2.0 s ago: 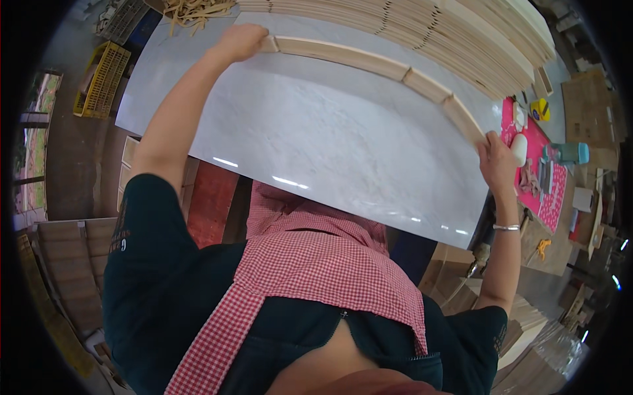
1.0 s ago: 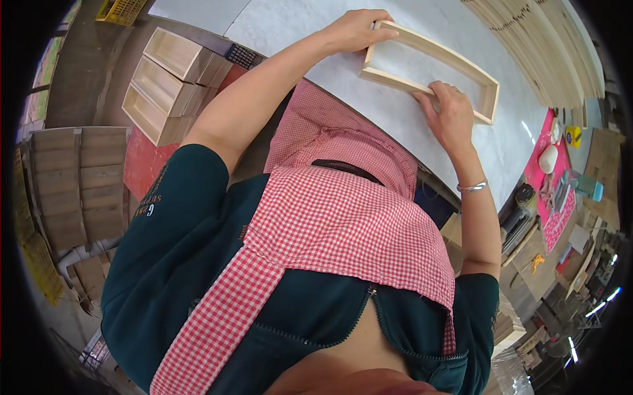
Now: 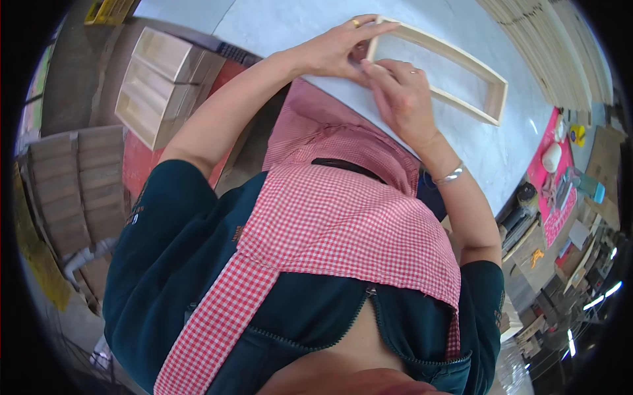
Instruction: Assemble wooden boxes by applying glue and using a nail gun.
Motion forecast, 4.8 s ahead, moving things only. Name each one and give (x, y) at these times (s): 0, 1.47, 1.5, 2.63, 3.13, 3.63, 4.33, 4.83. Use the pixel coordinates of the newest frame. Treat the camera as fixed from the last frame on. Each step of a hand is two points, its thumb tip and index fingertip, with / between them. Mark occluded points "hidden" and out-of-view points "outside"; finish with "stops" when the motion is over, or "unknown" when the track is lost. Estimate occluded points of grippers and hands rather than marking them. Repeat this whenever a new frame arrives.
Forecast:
grooved wooden strip / box frame: (435, 71) (466, 68) (466, 68) (446, 27) (492, 24) (499, 42) (502, 51) (470, 4)
yellow pneumatic nail gun: (522, 209) (465, 165) (464, 165) (502, 172) hidden hidden hidden hidden
left hand: (363, 78)/(392, 32) (419, 93)/(418, 41) (418, 93)/(419, 41) (419, 27)/outside (543, 28)/outside unknown
right hand: (369, 87)/(359, 65) (440, 168)/(451, 155) (438, 167)/(450, 154) (474, 185)/(482, 172) unknown

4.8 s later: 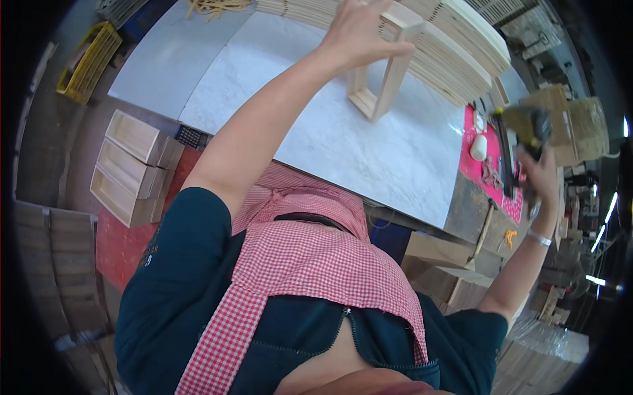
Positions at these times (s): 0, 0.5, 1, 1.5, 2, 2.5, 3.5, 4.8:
grooved wooden strip / box frame: (384, 67) (340, 99) (346, 109) (349, 113) (346, 124) (339, 108) stops
yellow pneumatic nail gun: (522, 138) (481, 207) (478, 212) stops
white glue bottle with red nozzle: (480, 147) (480, 147) (480, 147) (533, 170) (491, 159) (420, 131) (324, 113) (392, 111)
left hand: (399, 41)/(385, 7) (280, 77)/(285, 89) (272, 96)/(273, 106) (286, 119)/(282, 133) (341, 108)/(336, 104) (341, 136)/(346, 119) (338, 167)/(338, 149) (345, 161)/(350, 141)
right hand: (520, 153)/(525, 142) (482, 221)/(491, 212) (512, 175)/(521, 178) (527, 164)/(532, 179) (499, 168)/(499, 165) (423, 140)/(430, 130) (310, 123)/(326, 99) (383, 116)/(405, 103)

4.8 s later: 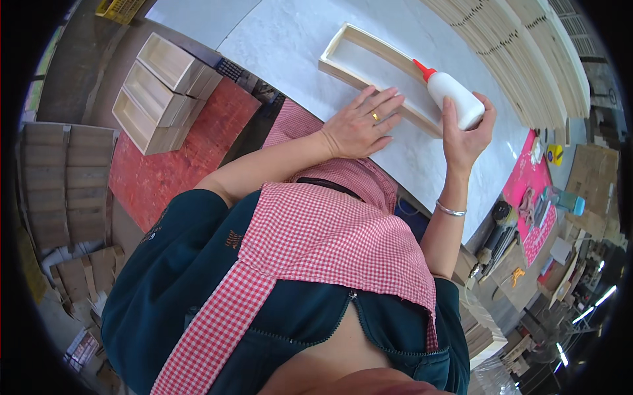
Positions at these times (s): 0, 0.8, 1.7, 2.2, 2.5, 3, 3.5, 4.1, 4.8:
white glue bottle with red nozzle: (452, 97) (484, 138) (408, 116) (402, 103) (432, 132) (465, 167) (508, 172) (525, 170) (525, 170)
left hand: (388, 138)/(399, 118) (395, 132)/(404, 111) (379, 134)/(384, 117) (387, 137)/(390, 122) (390, 132)/(394, 118) (396, 130)/(401, 116) (437, 123)/(447, 110) (473, 137)/(480, 130) (459, 157)/(453, 154)
right hand: (447, 101)/(474, 96) (487, 141)/(508, 142) (397, 126)/(428, 111) (389, 108)/(419, 93) (428, 135)/(456, 127) (471, 169)/(492, 167) (536, 178)/(539, 187) (558, 183)/(555, 188) (525, 319)/(513, 331)

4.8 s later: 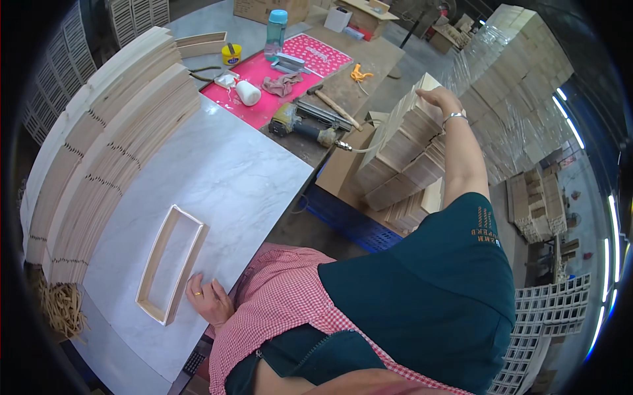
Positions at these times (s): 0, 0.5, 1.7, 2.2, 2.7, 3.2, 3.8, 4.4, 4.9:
grooved wooden strip / box frame: (171, 264) (171, 264) (218, 319) (217, 308) (215, 302) (227, 295) (219, 284) (229, 290) (227, 290)
thin rectangular wooden panel: (408, 111) (225, 139) (207, 368) (204, 349) (201, 339) (213, 315) (197, 277) (205, 287) (207, 285)
left hand: (213, 282)/(212, 285) (201, 289)/(194, 274) (214, 384)/(210, 382) (210, 370)/(206, 368) (206, 367)/(204, 366) (218, 357)/(215, 358) (225, 263)/(207, 260) (237, 271)/(218, 268) (236, 268)/(219, 266)
right hand: (418, 91)/(436, 99) (288, 165)/(277, 125) (223, 351)/(201, 351) (215, 329)/(200, 329) (226, 311)/(224, 311) (240, 281)/(238, 279) (204, 233)/(203, 229) (215, 237)/(213, 235) (215, 237)/(212, 232)

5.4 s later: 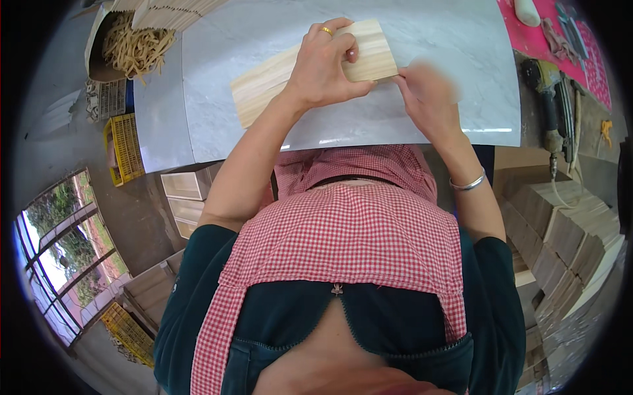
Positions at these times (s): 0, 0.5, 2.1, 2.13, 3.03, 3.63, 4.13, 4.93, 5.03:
grooved wooden strip / box frame: (318, 95) (305, 115) hidden hidden hidden hidden hidden (348, 97) (313, 88)
yellow pneumatic nail gun: (547, 94) (534, 83) (470, 123) (470, 123) (475, 107) (479, 81) (484, 83) (464, 115) (467, 118)
thin rectangular wooden panel: (313, 69) (298, 92) (302, 104) (302, 104) (301, 102) (308, 101) (313, 97) (341, 71) (303, 67)
left hand: (363, 82)/(347, 62) (337, 98)/(322, 82) (345, 110)/(337, 91) (346, 110)/(337, 92) (352, 109)/(344, 86) (352, 114)/(348, 95) (302, 121)/(290, 92) (298, 96)/(289, 76) (325, 110)/(318, 92)
right hand: (401, 80)/(398, 71) (501, 96)/(523, 90) (391, 146)/(400, 143) (392, 146)/(401, 143) (396, 126)/(406, 131) (405, 102)/(413, 107) (412, 109)/(421, 114) (398, 130)/(407, 131) (401, 130)/(409, 130)

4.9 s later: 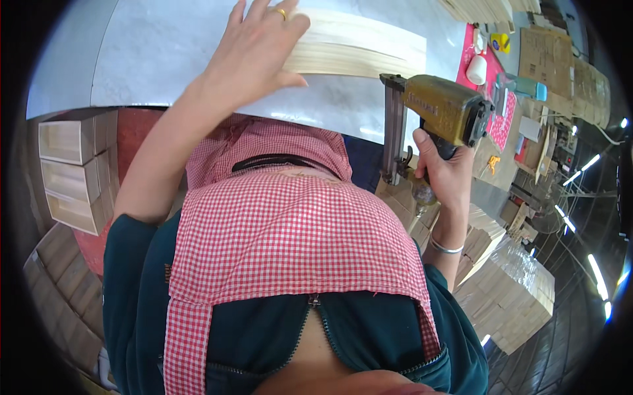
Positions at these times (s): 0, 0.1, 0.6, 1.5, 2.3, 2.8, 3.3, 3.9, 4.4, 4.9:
grooved wooden strip / box frame: (341, 75) (301, 53) stops
yellow pneumatic nail gun: (437, 118) (445, 123) (469, 117) (517, 155) (525, 156) (534, 156) (535, 157) (541, 158) (539, 149) (514, 112)
thin rectangular wooden panel: (341, 43) (295, 27) stops
left hand: (297, 60)/(298, 30) (335, 86)/(333, 61) (410, 165)/(417, 153) (466, 177)/(484, 164) (437, 148)/(452, 133) (400, 148)/(408, 148) (437, 139)/(442, 138) (404, 151)/(412, 147) (409, 143)/(417, 140) (411, 148)/(414, 144)
right hand: (417, 132)/(422, 134) (425, 134)/(428, 135) (449, 128)/(444, 132) (500, 152)/(499, 150) (528, 155)/(518, 152) (542, 157)/(530, 150) (547, 164)/(529, 159) (546, 159)/(528, 155) (544, 152)/(528, 148) (509, 111)/(500, 115)

